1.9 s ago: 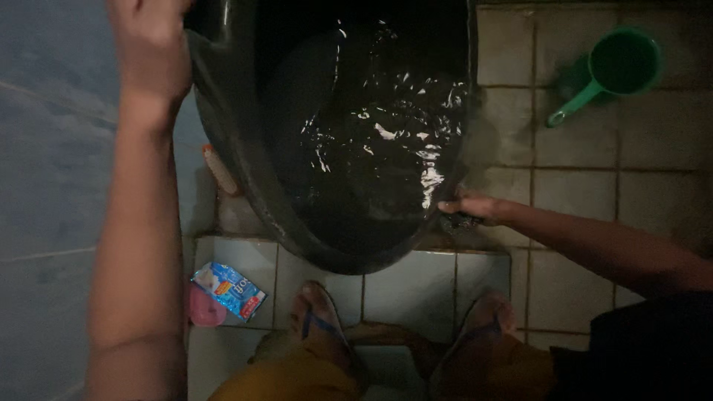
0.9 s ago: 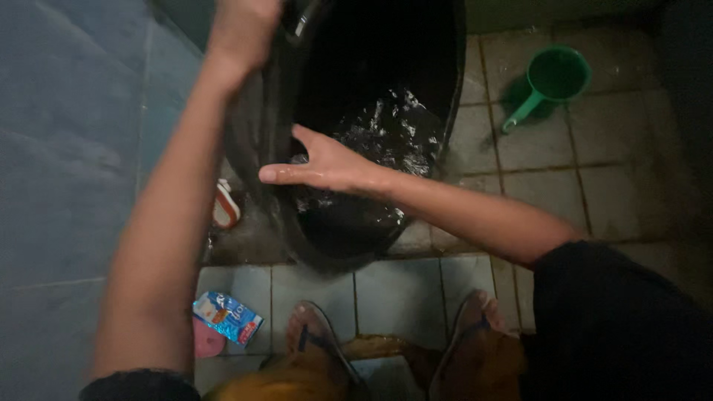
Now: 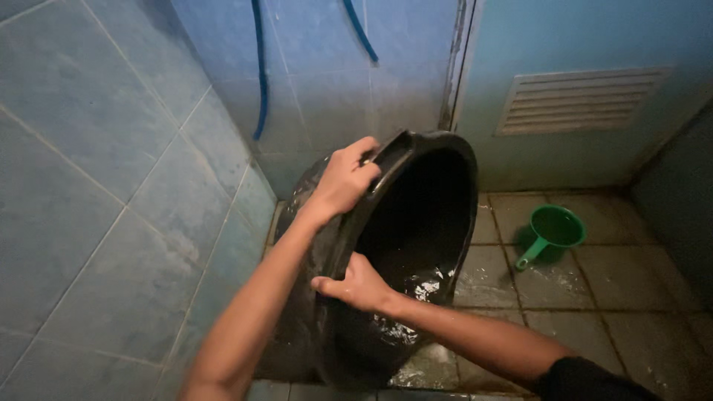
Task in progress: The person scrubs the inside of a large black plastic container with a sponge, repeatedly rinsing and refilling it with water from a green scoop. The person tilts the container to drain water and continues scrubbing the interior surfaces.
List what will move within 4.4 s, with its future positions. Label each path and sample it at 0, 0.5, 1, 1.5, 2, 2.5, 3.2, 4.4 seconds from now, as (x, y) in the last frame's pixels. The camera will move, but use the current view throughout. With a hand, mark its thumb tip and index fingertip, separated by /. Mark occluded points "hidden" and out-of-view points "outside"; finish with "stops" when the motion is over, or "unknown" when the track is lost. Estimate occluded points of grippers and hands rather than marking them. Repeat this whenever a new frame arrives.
large black plastic tub: (379, 256) (361, 203) (351, 173) (373, 219) (314, 241) (387, 236) (393, 244) (357, 236)
dark scrubbing sponge: hidden hidden hidden hidden (333, 293) (408, 299) (366, 291) (401, 328)
left hand: (374, 167)/(375, 155) (450, 153)/(449, 139) (471, 128)/(470, 108) (303, 145)/(304, 139) (210, 260)/(215, 262) (312, 267)/(290, 242) (306, 259)/(295, 243) (282, 274)/(275, 239)
right hand: (317, 283)/(313, 261) (331, 247)/(332, 213) (332, 222)/(334, 190) (282, 273)/(289, 241) (320, 277)/(331, 273) (420, 296)/(403, 294) (374, 296)/(367, 285) (406, 327)/(401, 326)

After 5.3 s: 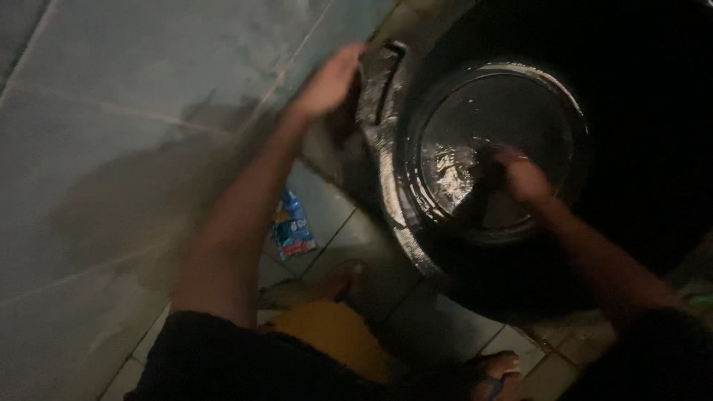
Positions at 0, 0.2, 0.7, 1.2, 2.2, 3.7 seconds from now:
large black plastic tub: (535, 145) (535, 145) (535, 145) (535, 145) (538, 127) (531, 121)
dark scrubbing sponge: (490, 165) (491, 177) (454, 188) (468, 163) (422, 113) (518, 78)
red and white scrub brush: hidden hidden (307, 138) (257, 232) (296, 174) (296, 174)
left hand: (354, 60)/(366, 50) (328, 112)/(337, 84) (289, 126)/(301, 108) (243, 228)/(236, 217) (415, 47)/outside (418, 42)/(445, 2)
right hand: (500, 176)/(497, 167) (505, 188)/(503, 163) (321, 247)/(305, 246) (462, 169)/(464, 143) (423, 128)/(416, 119) (510, 82)/(506, 75)

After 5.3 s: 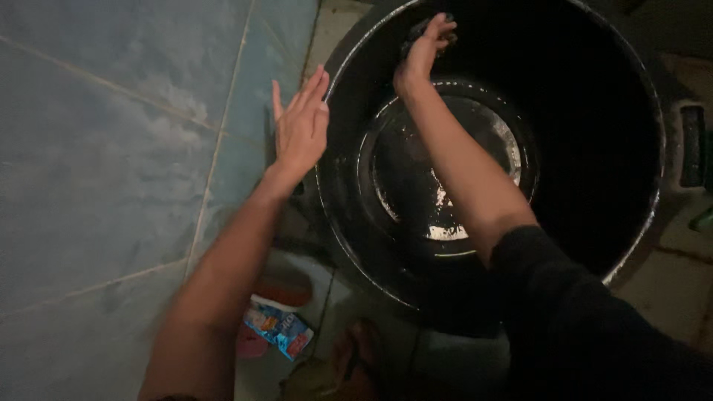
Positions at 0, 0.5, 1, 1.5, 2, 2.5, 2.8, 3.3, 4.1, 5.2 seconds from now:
large black plastic tub: (479, 150) (474, 152) (464, 154) (467, 147) (464, 168) (471, 167) (470, 170) (479, 176) (481, 170) (489, 165)
dark scrubbing sponge: (424, 36) (417, 275) (422, 269) (502, 277) (545, 59) (426, 269) (374, 238) (379, 237) (368, 89) (428, 25)
left hand: (318, 107)/(322, 74) (328, 114)/(318, 66) (327, 119)/(322, 68) (335, 109)/(332, 54) (330, 114)/(328, 62) (335, 112)/(333, 60) (334, 110)/(334, 58) (337, 112)/(335, 62) (340, 101)/(334, 59) (348, 120)/(331, 65)
right hand: (428, 30)/(424, 28) (364, 265)/(350, 254) (433, 273)/(412, 252) (475, 261)/(461, 239) (534, 119)/(507, 92) (415, 276)/(411, 255) (386, 256)/(374, 234) (398, 232)/(379, 230) (367, 98)/(345, 96) (438, 17)/outside

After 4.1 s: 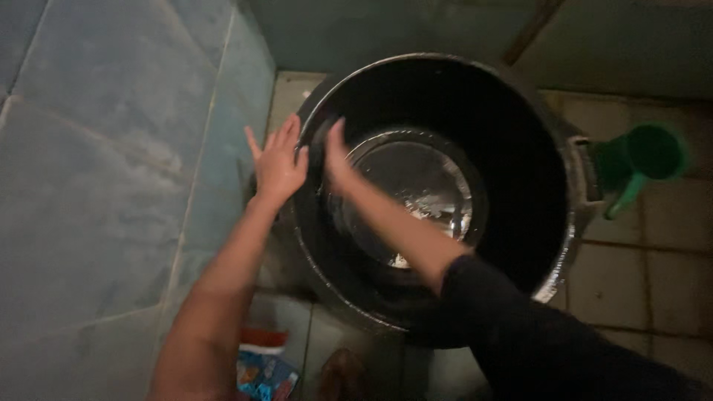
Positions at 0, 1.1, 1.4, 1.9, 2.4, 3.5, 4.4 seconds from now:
large black plastic tub: (429, 195) (433, 189) (433, 188) (431, 183) stops
dark scrubbing sponge: (325, 139) (369, 86) (381, 98) (480, 173) (343, 218) (450, 166) (383, 169)
left hand: (302, 150)/(293, 117) (310, 165)/(291, 122) (311, 163)/(294, 123) (304, 168)/(292, 120) (302, 168)/(291, 123) stops
right hand: (324, 146)/(306, 147) (376, 80)/(386, 66) (361, 100)/(376, 85) (464, 206)/(452, 179) (346, 234)/(339, 211) (435, 199)/(418, 178) (384, 182)/(378, 167)

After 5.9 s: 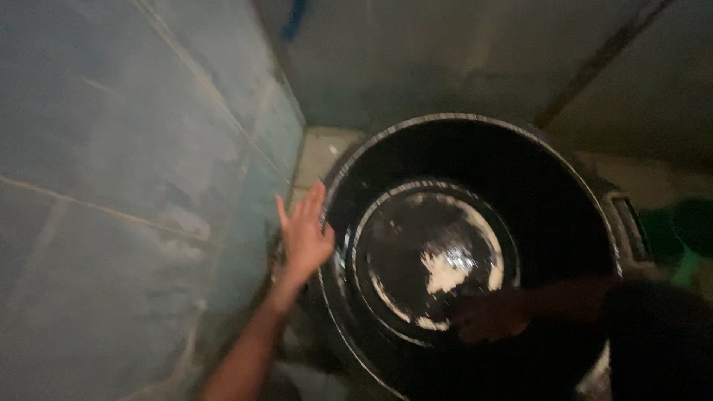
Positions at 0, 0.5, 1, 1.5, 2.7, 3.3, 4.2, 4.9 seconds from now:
large black plastic tub: (462, 262) (477, 246) (442, 245) (445, 253) (449, 256) (448, 257) (456, 252) (453, 259)
dark scrubbing sponge: (466, 315) (433, 186) (462, 315) (364, 259) (462, 202) (488, 292) (361, 249) (484, 228)
right hand: (466, 339)/(441, 329) (420, 207)/(417, 184) (449, 334)/(448, 310) (357, 272)/(346, 246) (453, 214)/(451, 191) (481, 311)/(482, 270) (353, 259)/(352, 235) (474, 237)/(482, 209)

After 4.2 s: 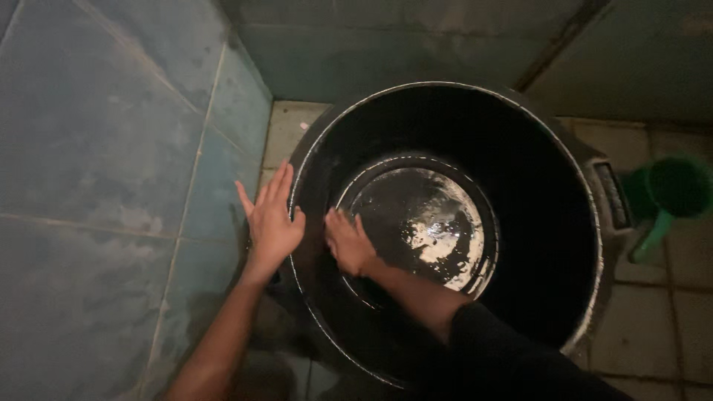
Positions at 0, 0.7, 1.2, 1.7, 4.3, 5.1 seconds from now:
large black plastic tub: (440, 234) (436, 241) (433, 244) (429, 246) (381, 228) (377, 223)
dark scrubbing sponge: (339, 232) (465, 204) (357, 306) (516, 256) (254, 279) (282, 283)
left hand: (298, 211)/(286, 165) (297, 212)/(286, 168) (300, 215)/(292, 172) (297, 217)/(288, 174) (267, 143)/(250, 115) (230, 135)/(177, 52)
right hand: (331, 243)/(329, 217) (455, 213)/(463, 184) (342, 305)/(343, 294) (517, 311)/(526, 276) (263, 290)/(251, 253) (276, 284)/(262, 254)

